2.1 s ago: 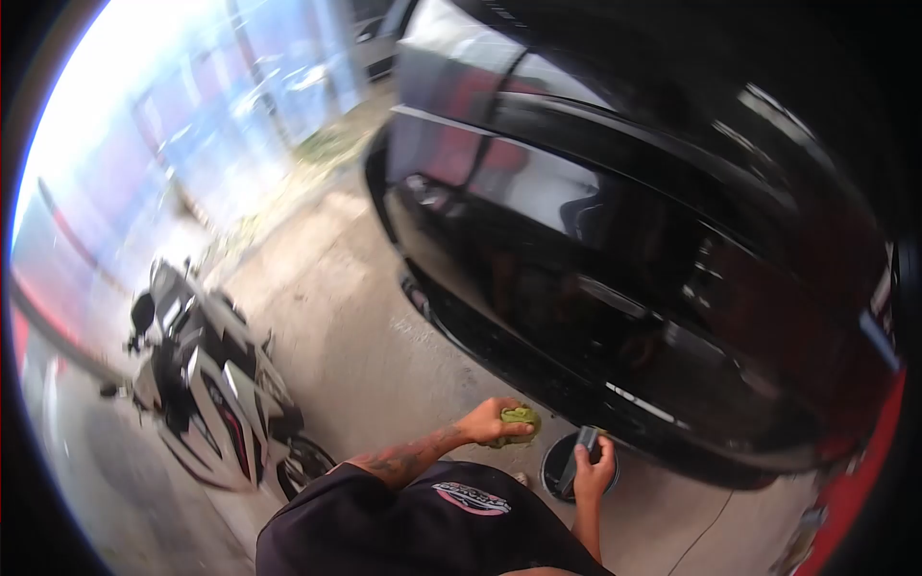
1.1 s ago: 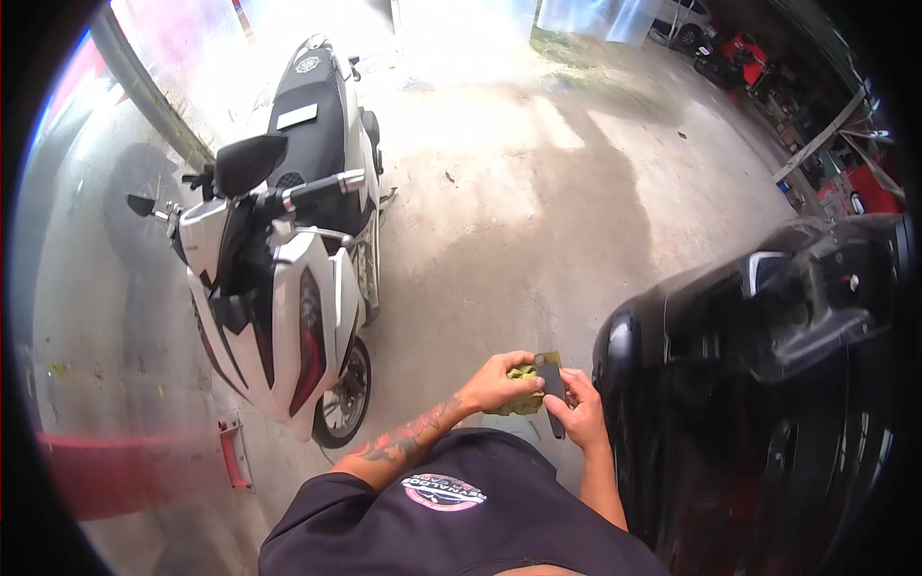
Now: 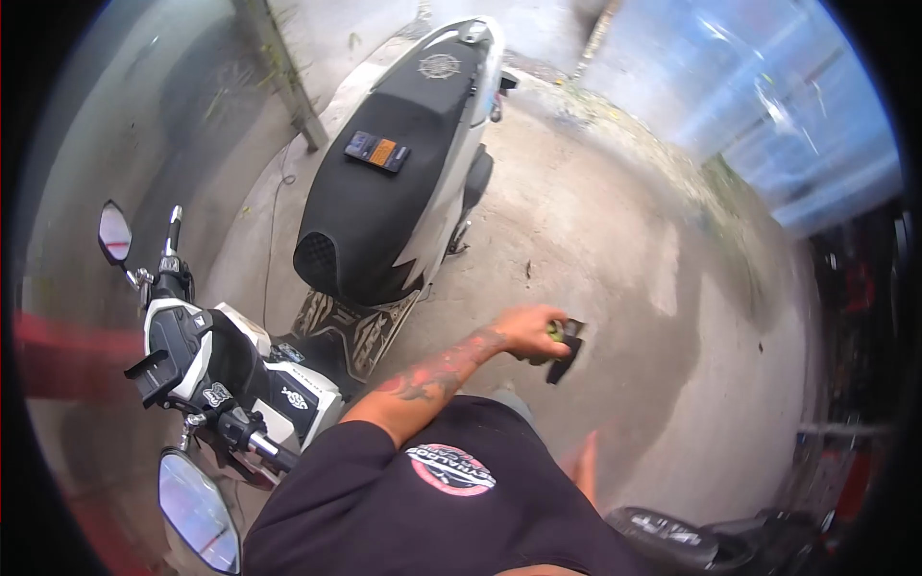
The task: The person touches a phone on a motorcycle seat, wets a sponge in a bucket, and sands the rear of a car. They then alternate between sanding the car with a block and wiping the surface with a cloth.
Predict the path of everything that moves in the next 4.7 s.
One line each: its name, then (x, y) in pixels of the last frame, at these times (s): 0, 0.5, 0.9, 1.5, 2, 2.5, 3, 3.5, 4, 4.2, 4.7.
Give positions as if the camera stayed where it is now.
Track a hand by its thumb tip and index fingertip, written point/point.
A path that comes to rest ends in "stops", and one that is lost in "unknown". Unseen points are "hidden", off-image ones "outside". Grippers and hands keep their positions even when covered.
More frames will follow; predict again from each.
yellow-green cloth: (547, 341) (411, 338) (464, 406) (489, 387) (513, 369) (519, 361) (553, 382) (586, 435) (557, 514) (535, 541) hidden
gray sanding block with sandpaper: (565, 353) (425, 328) (462, 386) (523, 405) (490, 360) (504, 356) (528, 384) (566, 443) (536, 517) (518, 544) hidden
left hand: (563, 355)/(558, 330) (421, 324)/(400, 321) (460, 389)/(448, 401) (532, 396)/(530, 406) (492, 366)/(491, 376) (508, 355)/(507, 366) (532, 384)/(533, 399) (566, 446)/(573, 451) (539, 521)/(548, 522) (516, 546)/(529, 544) (489, 563)/(492, 560)
right hand: (594, 428)/(595, 426) (578, 328)/(576, 329) (450, 153)/(450, 152) (348, 138)/(348, 138) (352, 136)/(348, 138) (346, 135)/(348, 136) (330, 118)/(331, 122) (399, 402)/(392, 401) (412, 390)/(406, 388) (363, 472)/(362, 465) outside

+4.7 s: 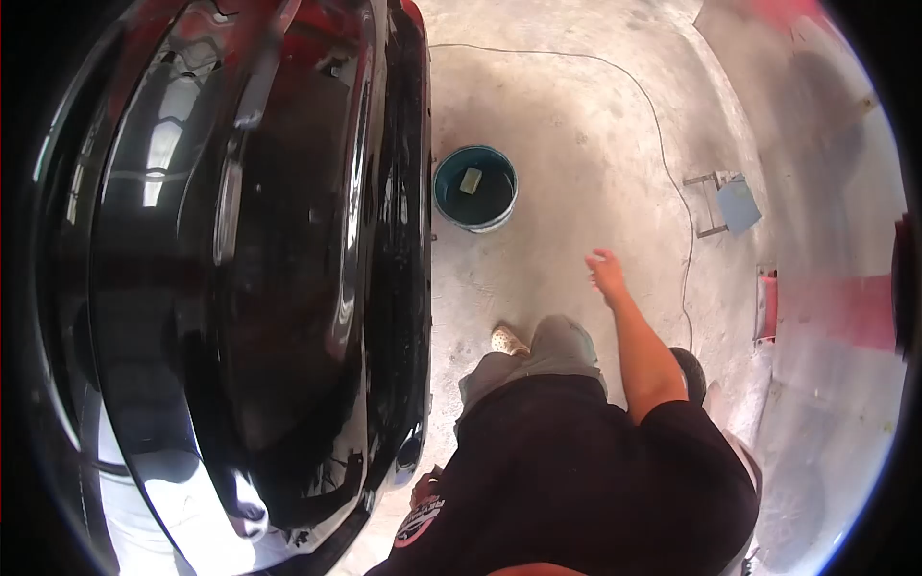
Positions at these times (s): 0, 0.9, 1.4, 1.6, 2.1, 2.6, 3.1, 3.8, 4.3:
gray sanding block with sandpaper: hidden hidden (507, 410) (493, 399) (514, 418) (535, 416) (559, 412) hidden hidden
green rectangular sponge: (470, 180) (472, 177) (491, 66) outside (446, 33) (333, 45) (409, 26) (502, 155) (404, 40)
left hand: (445, 486)/(441, 478) (499, 381)/(486, 393) (511, 398)/(493, 406) (506, 401)/(482, 408) (530, 412)/(507, 427) (563, 407)/(547, 426) (573, 398)/(561, 417) (610, 399)/(598, 420) (619, 409)/(605, 426)
right hand: (587, 259)/(593, 253) (464, 188)/(467, 188) (496, 68)/(486, 69) outside (454, 35)/(447, 27) (357, 49)/(340, 32) (412, 33)/(408, 14) (500, 153)/(497, 152) (412, 43)/(398, 29)

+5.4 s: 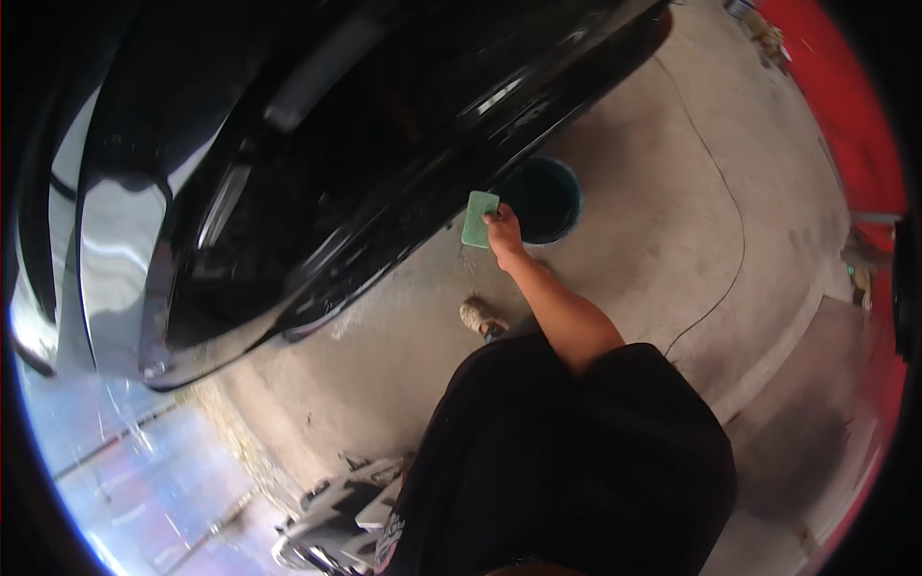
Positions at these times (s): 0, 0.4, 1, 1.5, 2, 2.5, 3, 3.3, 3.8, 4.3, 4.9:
yellow-green cloth: hidden hidden (400, 405) (370, 367) (294, 384) (291, 382) (336, 351) (351, 366) (249, 249) (210, 269) (111, 359)
gray sanding block with sandpaper: hidden hidden (403, 371) (398, 340) (335, 356) (328, 366) (395, 341) (439, 339) (375, 326) (345, 305) (262, 234)
green rectangular sponge: (480, 219) (494, 158) stops
left hand: (411, 461)/(400, 461) (396, 450)/(383, 451) (396, 392)/(376, 384) (378, 358)/(364, 332) (267, 378)/(288, 349) (295, 380)/(287, 355) (344, 365)/(345, 345) (358, 371)/(354, 356) (290, 276)/(298, 267) (254, 273)/(254, 269) (118, 359)/(106, 352)
right hand: (482, 214)/(486, 207) (496, 160)/(515, 159) (437, 298)/(439, 274) (399, 356)/(383, 327) (337, 337)/(318, 326) (320, 355)/(318, 336) (401, 328)/(394, 314) (441, 327)/(446, 312) (370, 318)/(383, 294) (340, 317)/(351, 292) (277, 244)/(251, 238)

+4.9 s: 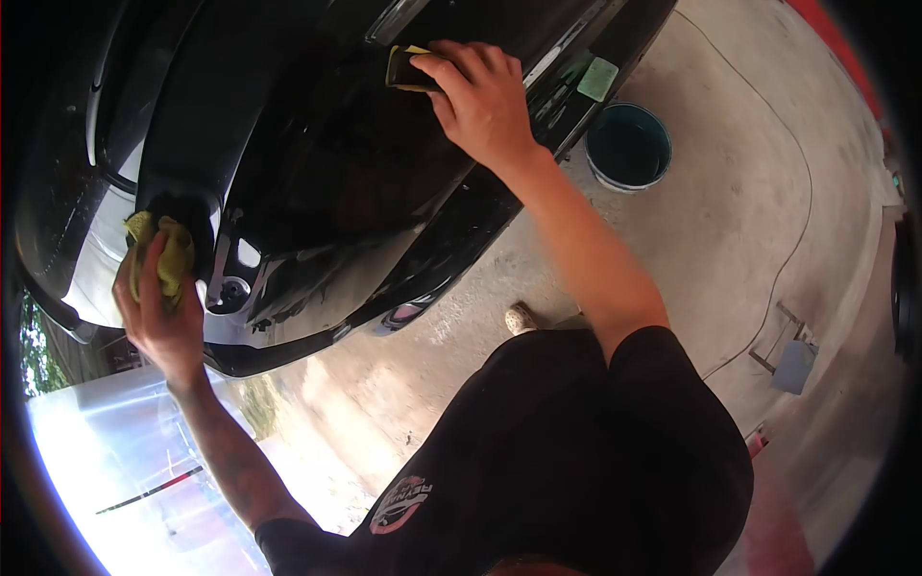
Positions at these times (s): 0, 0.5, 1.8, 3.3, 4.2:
gray sanding block with sandpaper: (424, 72) (408, 75) (424, 53) (401, 80) (409, 97)
left hand: (173, 268)/(156, 234) (188, 256)/(164, 239) stops
right hand: (434, 96)/(416, 65) (403, 105)/(402, 85) (404, 77)/(416, 52) (398, 102)/(400, 80) (408, 114)/(408, 92)

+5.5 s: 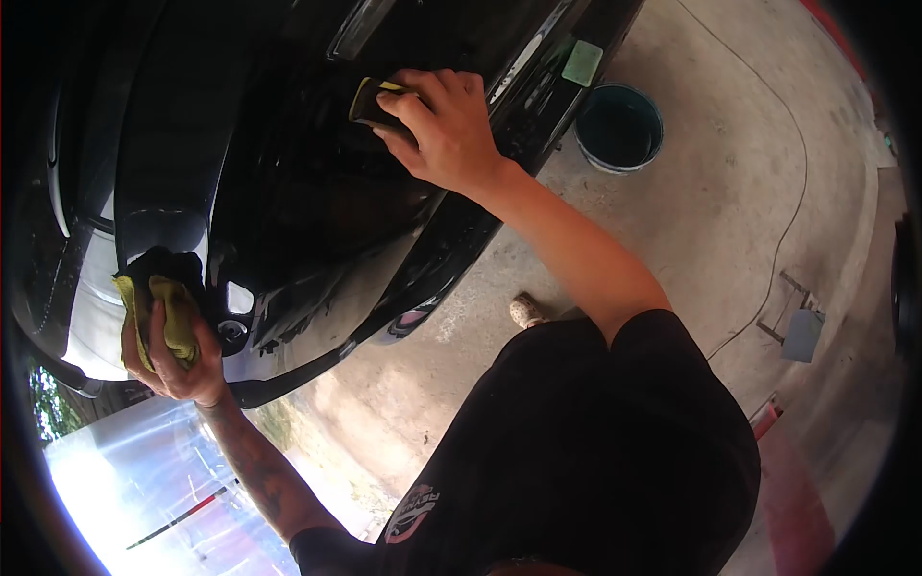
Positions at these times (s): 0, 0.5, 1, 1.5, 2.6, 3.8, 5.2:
yellow-green cloth: (160, 317) (160, 318) (160, 316) (160, 316) (160, 316) (175, 136) (177, 317)
gray sanding block with sandpaper: (389, 108) (388, 61) (381, 82) (395, 76) (377, 92) (411, 43) (396, 66)
left hand: (174, 303)/(152, 299) (180, 304)/(153, 300) (177, 305)/(153, 300) (176, 306)/(153, 298) (179, 306)/(155, 297) (201, 139)/(190, 108) (202, 306)/(180, 300)
right hand: (386, 125)/(388, 97) (374, 93)/(384, 64) (365, 101)/(384, 69) (379, 90)/(404, 57) (364, 118)/(373, 90) (384, 71)/(400, 37) (382, 84)/(389, 53)

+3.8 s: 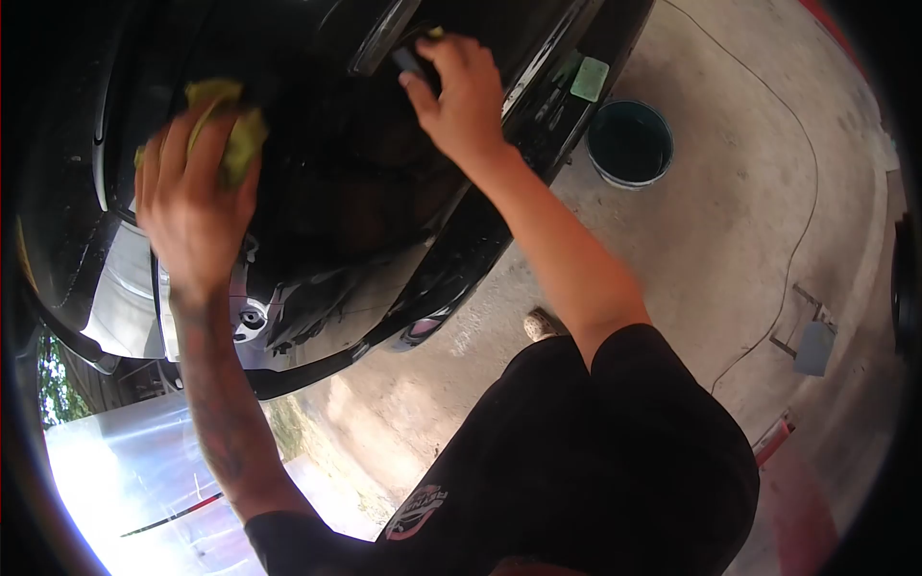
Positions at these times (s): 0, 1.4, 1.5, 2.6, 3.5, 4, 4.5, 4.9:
yellow-green cloth: (216, 132) (202, 296) stops
gray sanding block with sandpaper: (422, 62) (409, 83) (406, 93) (412, 131) (407, 128) (390, 118) (395, 95) (395, 96)
left hand: (238, 138)/(231, 110) (227, 289)/(207, 280) stops
right hand: (399, 87)/(412, 57) (397, 99)/(402, 71) (399, 108)/(404, 79) (418, 145)/(403, 122) (409, 146)/(400, 122) (388, 141)/(386, 115) (383, 113)/(391, 83) (388, 108)/(396, 78)

